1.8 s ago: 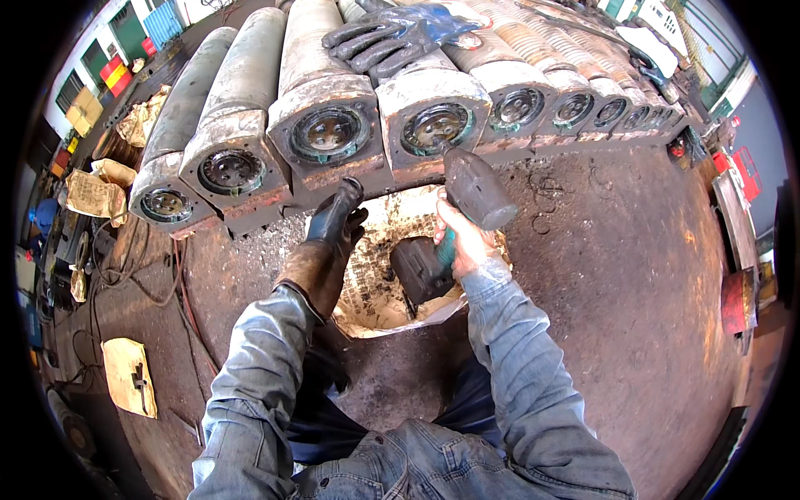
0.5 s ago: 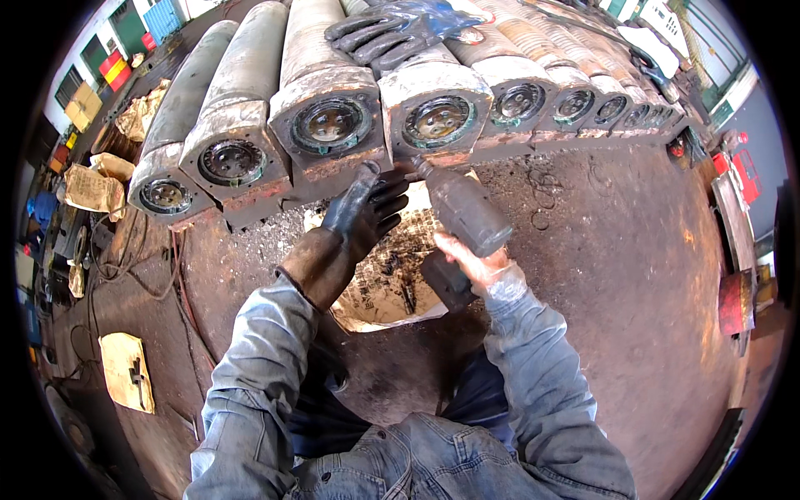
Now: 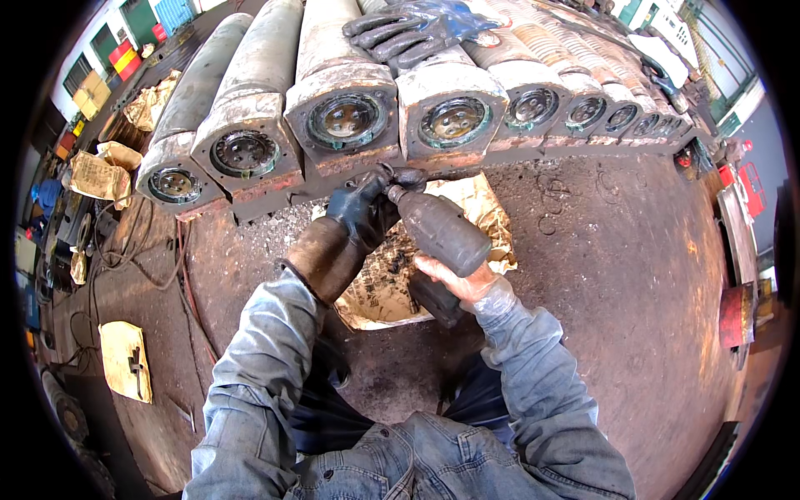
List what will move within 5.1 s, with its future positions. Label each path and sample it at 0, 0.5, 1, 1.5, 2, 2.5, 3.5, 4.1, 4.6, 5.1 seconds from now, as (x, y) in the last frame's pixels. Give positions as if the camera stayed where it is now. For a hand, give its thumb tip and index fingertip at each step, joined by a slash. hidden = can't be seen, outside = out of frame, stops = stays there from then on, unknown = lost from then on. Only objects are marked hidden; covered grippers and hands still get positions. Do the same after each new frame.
cordless impact wrench: (441, 235) (473, 203) (483, 186) (469, 187) (475, 195) (445, 231) (497, 182) (489, 179) (485, 176) (460, 229)
left hand: (381, 165)/(410, 174) (386, 172)/(393, 185) (385, 176)/(380, 184) (390, 179)/(388, 186) (383, 160)/(400, 175) (381, 160)/(410, 172) (388, 175)/(383, 176) (388, 177)/(386, 179) (392, 175)/(399, 184) (386, 156)/(421, 178)
right hand: (417, 263)/(423, 226) (442, 219)/(447, 203) (448, 192)/(449, 183) (487, 185)/(474, 169) (450, 209)/(458, 186) (422, 257)/(425, 226) (464, 187)/(464, 178) (461, 189)/(475, 174) (482, 181)/(475, 173) (429, 258)/(435, 232)

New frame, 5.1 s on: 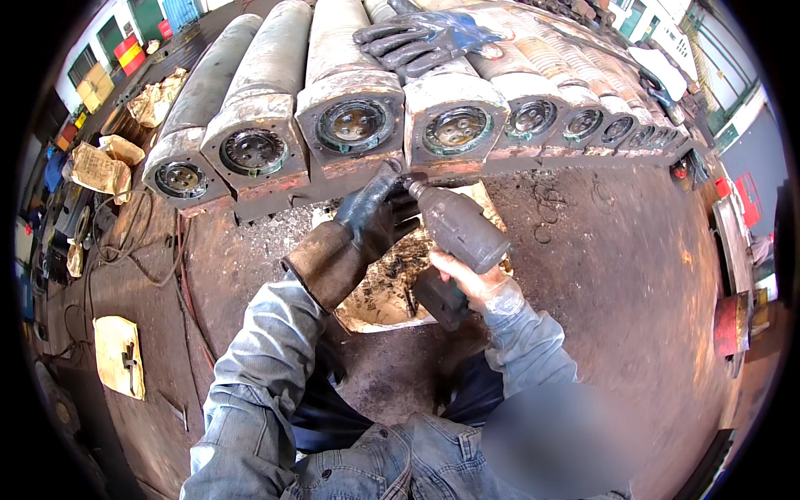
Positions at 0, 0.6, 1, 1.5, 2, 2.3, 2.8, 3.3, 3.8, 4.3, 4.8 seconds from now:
cordless impact wrench: (459, 232) (462, 227) (451, 211) (412, 173) (388, 175) (387, 175) (395, 174) (410, 237) (417, 226) (405, 187) (387, 186)
left hand: (391, 160)/(422, 183) (372, 179)/(374, 180) (366, 189)/(366, 182) (337, 191)/(347, 193) (306, 196)/(328, 199) (296, 196)/(323, 203) (296, 186)/(325, 193) (337, 170)/(370, 181) (348, 182)/(359, 182) (344, 171)/(356, 178) (327, 171)/(350, 178)
right hand: (429, 259)/(435, 235) (433, 252)/(435, 234) (418, 232)/(422, 211) (378, 190)/(386, 185) (370, 184)/(371, 177) (392, 178)/(387, 163) (399, 178)/(391, 165) (385, 266)/(382, 222) (390, 252)/(393, 219) (374, 203)/(380, 198) (404, 182)/(390, 175)

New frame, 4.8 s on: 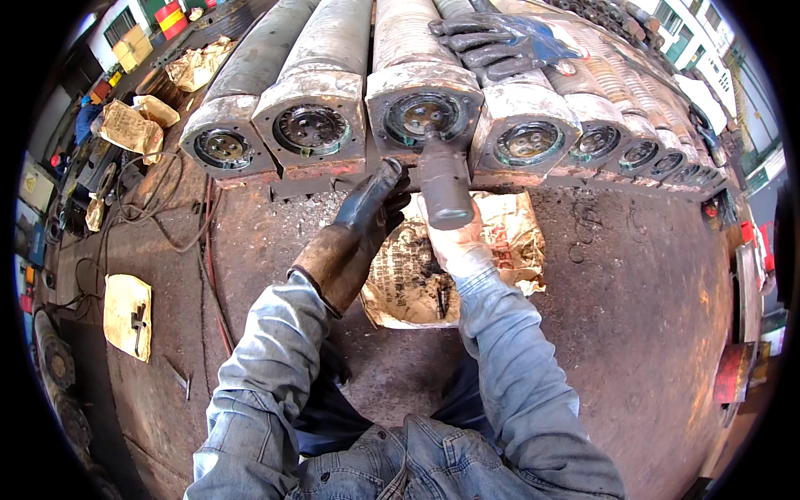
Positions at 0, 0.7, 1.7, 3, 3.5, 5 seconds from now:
cordless impact wrench: (445, 187) (445, 187) (442, 233) (424, 186) (424, 185) (458, 229)
left hand: (388, 164)/(407, 174) (371, 163)/(397, 174) (387, 164)/(412, 168) (379, 170)/(393, 177) (360, 167)/(383, 177) (393, 168)/(400, 168)
right hand: (464, 187)/(450, 177) (451, 189)/(444, 181) (413, 258)/(414, 208) (434, 192)/(429, 177) (417, 197)/(429, 180) (425, 253)/(434, 209)

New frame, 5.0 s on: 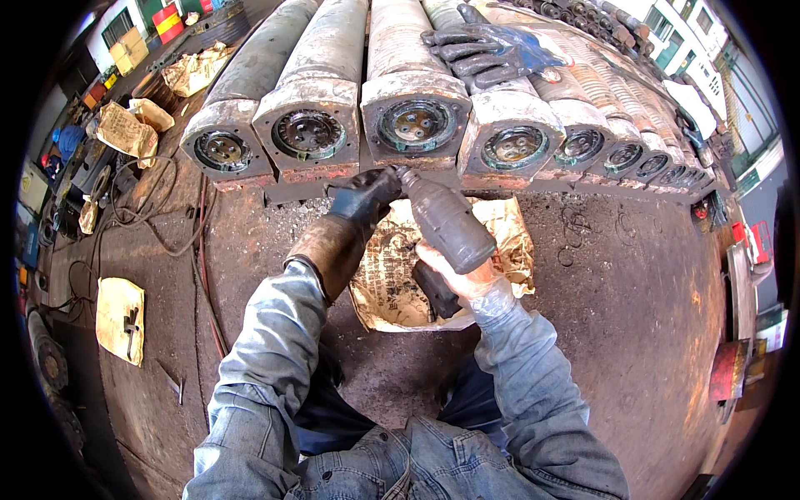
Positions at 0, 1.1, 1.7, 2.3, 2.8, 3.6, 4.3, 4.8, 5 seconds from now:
cordless impact wrench: (449, 229) (423, 180) (439, 187) (455, 257) (495, 254) (531, 246) (535, 237) (523, 238) (539, 248)
grease-stained paper sack with red print: (410, 264) (410, 264) (410, 264) (410, 264) (410, 264) (410, 264) (422, 247) (422, 252) (405, 253)
left hand: (387, 171)/(394, 172) (360, 166)/(383, 178) (357, 163)/(384, 177) (411, 176)/(434, 190) (428, 190)/(425, 189) (340, 264)/(322, 262) (363, 275)/(354, 276) (359, 283)/(348, 284) (337, 280)/(324, 281)
right hand: (418, 252)/(426, 210) (416, 193)/(423, 167) (433, 197)/(430, 180) (431, 278)/(433, 241) (460, 277)/(467, 238) (492, 260)/(501, 230) (495, 265)/(510, 229) (481, 253)/(493, 234) (505, 253)/(505, 242)

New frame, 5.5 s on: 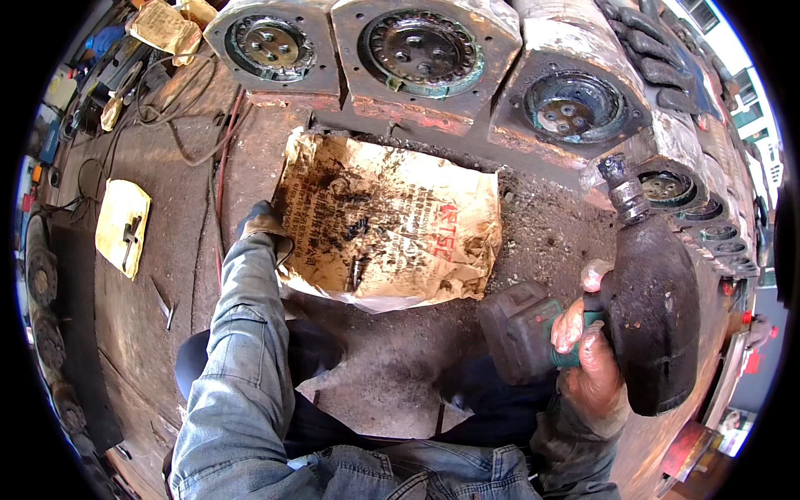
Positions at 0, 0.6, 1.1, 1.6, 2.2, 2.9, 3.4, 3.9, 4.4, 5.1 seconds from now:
cordless impact wrench: (645, 312) (632, 300) (604, 289) (554, 276) (511, 403) (393, 264) (377, 251) (470, 171) (438, 153) (420, 133)
grease-stained paper sack with red print: (385, 222) (361, 233) stops
left hand: (283, 219)/(269, 217) (193, 208)/(186, 198) (279, 363)/(275, 355) (283, 369)/(278, 364) (244, 313)/(244, 305) (145, 129)/(199, 125) (215, 134)/(287, 135) (228, 110)/(304, 123) (226, 101)/(300, 108) (279, 111)/(353, 132)
right hand: (620, 307)/(592, 283) (571, 314)/(594, 252) (556, 300)/(551, 259) (512, 299)/(503, 276) (451, 387)/(474, 352) (419, 204)/(417, 190) (402, 158)/(411, 164) (412, 154)/(419, 151) (455, 156)/(445, 137) (463, 129)/(437, 116)

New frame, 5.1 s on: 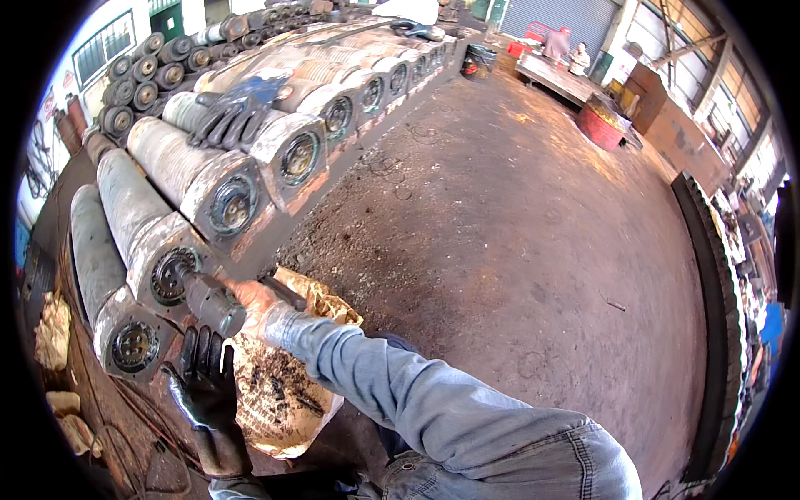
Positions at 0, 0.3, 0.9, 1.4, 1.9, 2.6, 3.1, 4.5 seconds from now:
cordless impact wrench: (214, 304) (219, 302) (244, 347) (234, 354) (245, 330) (236, 298) (237, 300) (234, 306)
left hand: (168, 363)/(193, 333) (172, 350)/(201, 323) (189, 334)/(211, 315) (192, 330)/(205, 315) (199, 339)/(202, 329) (192, 343)/(197, 334) (191, 349)/(199, 338) (202, 334)/(200, 328)
right hand: (220, 277)/(209, 289) (227, 300)/(217, 296) (253, 379)/(239, 349) (247, 385)/(230, 352) (239, 363)/(234, 344) (241, 300)/(230, 302) (240, 287)/(228, 285) (223, 334)/(225, 313)

